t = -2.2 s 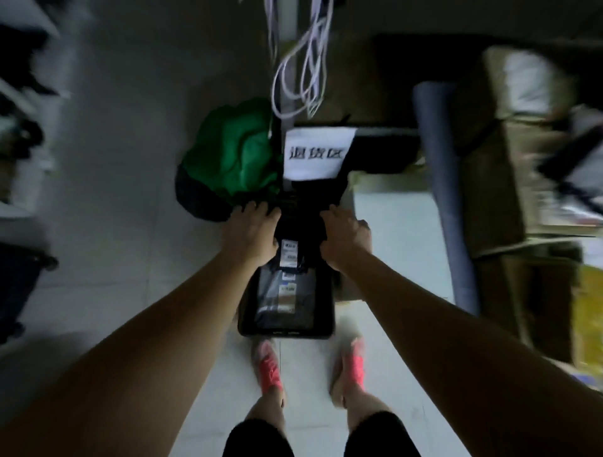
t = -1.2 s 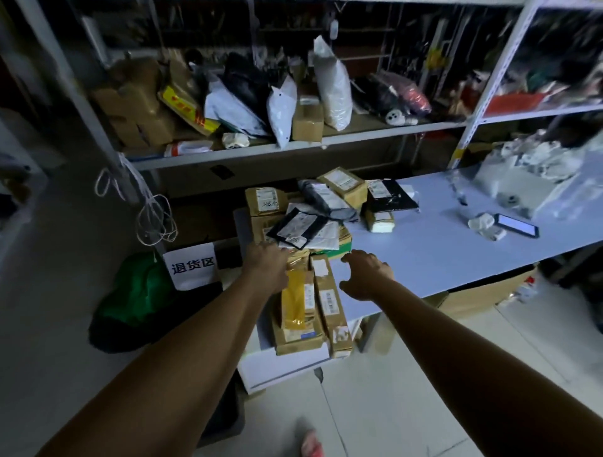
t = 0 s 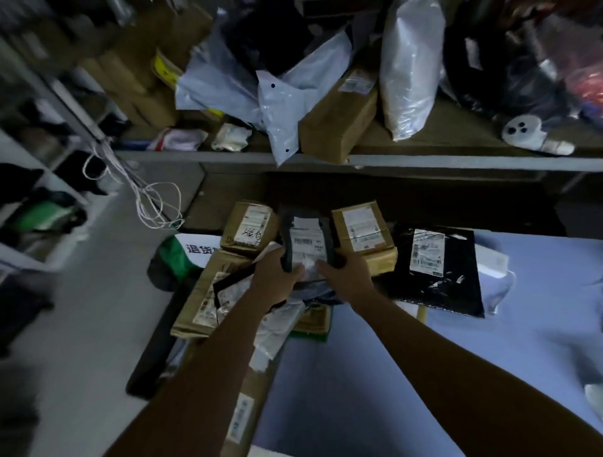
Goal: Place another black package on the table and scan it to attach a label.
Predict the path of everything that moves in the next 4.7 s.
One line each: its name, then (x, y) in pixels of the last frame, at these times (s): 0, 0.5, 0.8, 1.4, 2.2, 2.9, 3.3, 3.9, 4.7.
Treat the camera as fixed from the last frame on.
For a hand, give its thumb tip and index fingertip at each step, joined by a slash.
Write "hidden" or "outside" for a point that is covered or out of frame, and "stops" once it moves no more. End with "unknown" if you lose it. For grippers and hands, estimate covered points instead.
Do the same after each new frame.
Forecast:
long dark gray-black mailer package: (307, 253) (414, 315) (497, 404) (554, 417) (553, 420) (553, 409) (551, 408) (547, 413) (548, 414)
strip of white return labels: (594, 398) (594, 398) (594, 398) (594, 398) (594, 398) (594, 398) (594, 398) (594, 398) outside
left hand: (300, 269)/(296, 260) (409, 354)/(400, 326) (501, 446)/(498, 424) (571, 452)/(556, 433) (542, 427)/(548, 441) (533, 403)/(552, 415) (529, 404)/(533, 410) (541, 412)/(520, 393) outside
right hand: (317, 262)/(324, 258) (438, 358)/(446, 342) outside/(545, 432) outside/(600, 447) outside outside outside outside outside

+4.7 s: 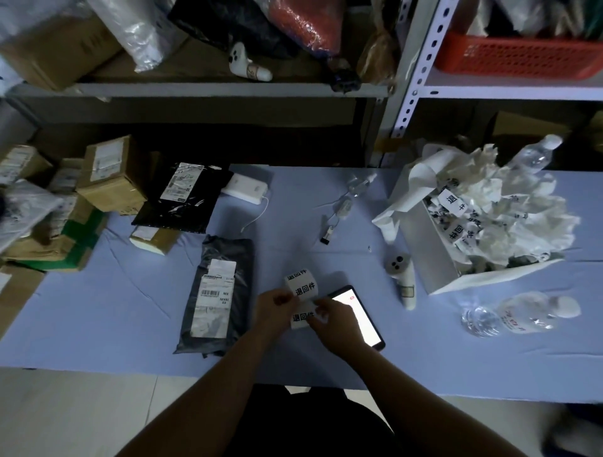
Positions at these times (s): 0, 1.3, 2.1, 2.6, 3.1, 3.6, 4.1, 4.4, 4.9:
long dark gray-black mailer package: (217, 296) (217, 296) (217, 296) (217, 296) (217, 296) (217, 296) (217, 296) (214, 292) (163, 326)
strip of white return labels: (302, 300) (271, 287) (270, 295) (280, 294) (288, 298) stops
white return sticker: hidden hidden hidden (299, 309) (242, 283) (220, 269) (228, 252) (226, 253) (161, 277)
left hand: (297, 300)/(298, 299) (255, 268)/(253, 259) (262, 293)/(265, 285) (235, 279)/(233, 277) (248, 296)/(231, 261) (212, 266)/(210, 266) (219, 247)/(219, 245) (207, 255)/(203, 250) (157, 314)/(151, 300)
right hand: (307, 317)/(315, 302) (272, 297)/(274, 292) (269, 301)/(262, 292) (291, 314)/(310, 294) (257, 280)/(267, 268) (234, 270)/(238, 263) (238, 254)/(240, 252) (244, 256)/(249, 259) (167, 304)/(185, 282)

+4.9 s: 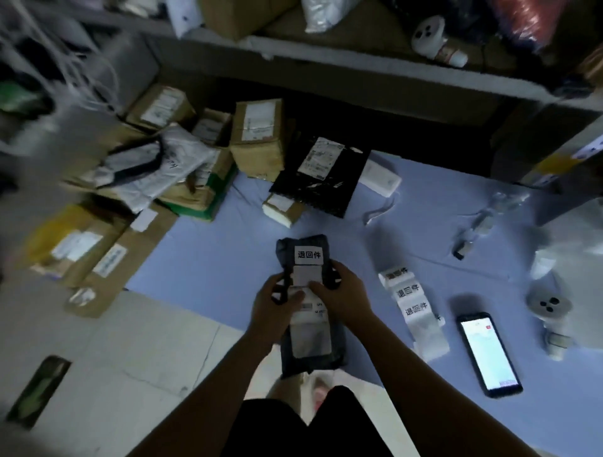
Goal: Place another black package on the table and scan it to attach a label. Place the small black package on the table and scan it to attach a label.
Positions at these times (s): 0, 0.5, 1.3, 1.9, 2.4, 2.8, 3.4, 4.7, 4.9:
long dark gray-black mailer package: (309, 305) (76, 430) outside (25, 237) (112, 242) (122, 248) (1, 202) hidden hidden
white return sticker: (309, 255) (66, 361) outside (45, 211) (122, 227) (129, 235) (8, 190) hidden hidden
left hand: (302, 291)/(293, 274) (73, 403)/(54, 390) outside (16, 240)/(29, 226) (103, 245)/(109, 234) (108, 253)/(114, 240) outside/(5, 168) (1, 173)/(11, 161) (68, 157)/(69, 154)
right hand: (310, 283)/(322, 264) (84, 407)/(84, 367) outside (18, 239)/(52, 223) (110, 245)/(127, 234) (124, 256)/(134, 245) (38, 188)/(53, 179) (49, 210)/(82, 187) (93, 181)/(124, 166)

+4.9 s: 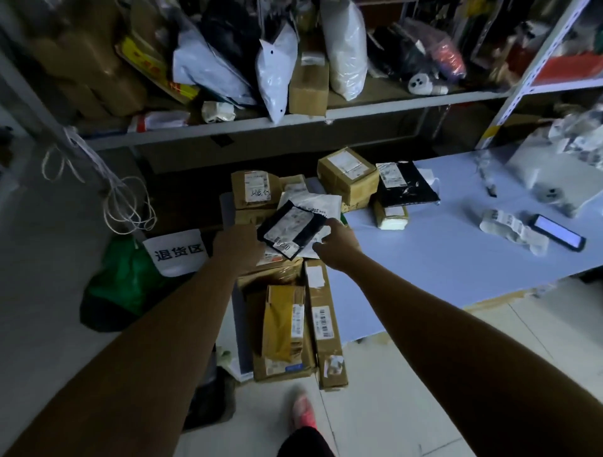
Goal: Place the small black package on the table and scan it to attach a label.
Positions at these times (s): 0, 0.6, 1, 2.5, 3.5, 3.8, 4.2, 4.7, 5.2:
small flat black package: (291, 228) (294, 219) (385, 204) (523, 234) (529, 236) (534, 232) (537, 228) (559, 215) (559, 215)
black handheld scanner phone: (557, 232) (557, 232) (557, 232) (551, 232) (562, 237) (566, 232) (568, 221) (569, 221) (577, 215)
left hand: (264, 242)/(255, 242) (284, 215)/(284, 216) (369, 199)/(365, 209) (503, 251)/(495, 250) (484, 248)/(482, 251) (487, 245)/(490, 252) (482, 245)/(479, 245) (536, 235)/(532, 237) (524, 225)/(521, 227)
right hand: (314, 244)/(323, 223) (308, 219)/(308, 204) (402, 207)/(394, 189) (540, 233)/(542, 220) (552, 251)/(523, 231) (552, 246)/(523, 223) (548, 236)/(522, 216) (543, 232)/(534, 215) (536, 215)/(535, 218)

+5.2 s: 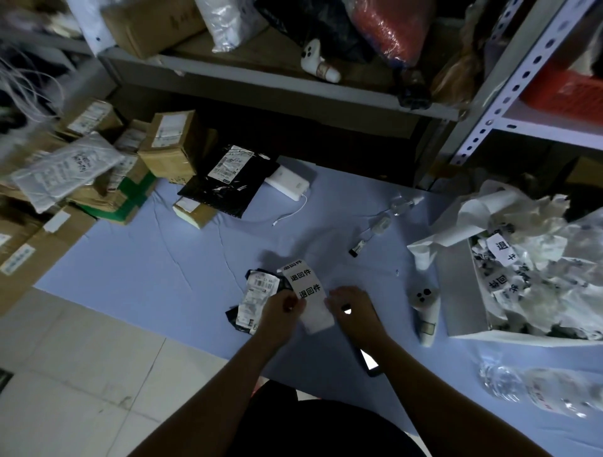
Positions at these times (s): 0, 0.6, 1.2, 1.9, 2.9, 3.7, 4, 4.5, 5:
small flat black package: (257, 301) (257, 301) (257, 301) (257, 301) (257, 301) (257, 301) (257, 301) (257, 301) (245, 296)
strip of white return labels: (307, 294) (301, 292) (292, 291) (286, 288) (293, 287) stops
white return sticker: hidden hidden hidden hidden (317, 297) (264, 294) (264, 295) (257, 309) (258, 309)
left hand: (300, 302)/(299, 303) (303, 296)/(299, 283) (289, 303)/(293, 295) (288, 290)/(297, 286) (262, 274)/(263, 286) (268, 307)/(254, 288) (259, 293)/(259, 288) (246, 303)/(249, 303) (238, 301)/(236, 295)
right hand: (327, 302)/(329, 305) (311, 296)/(305, 300) (298, 292)/(294, 294) (291, 288)/(288, 290) (317, 295)/(316, 294) (276, 289)/(282, 278) (275, 292)/(283, 285) (267, 313)/(267, 309) (276, 316)/(282, 309)

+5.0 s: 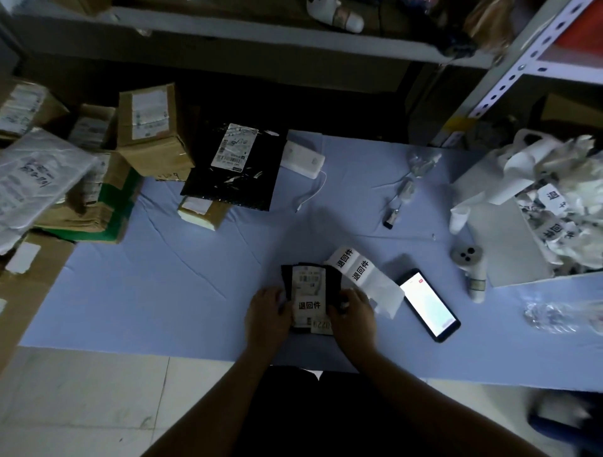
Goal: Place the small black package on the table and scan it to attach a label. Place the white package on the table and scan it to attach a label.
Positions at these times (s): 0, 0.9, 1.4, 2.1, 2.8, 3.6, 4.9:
small flat black package: (310, 299) (100, 453) outside outside (10, 283) outside hidden
white return sticker: (309, 305) (139, 419) outside outside (18, 289) outside hidden
left hand: (288, 302)/(282, 296) (105, 455)/(103, 417) outside outside outside/(7, 284) outside outside
right hand: (332, 308)/(334, 299) (169, 398)/(164, 377) outside outside (25, 289)/(34, 280) outside outside

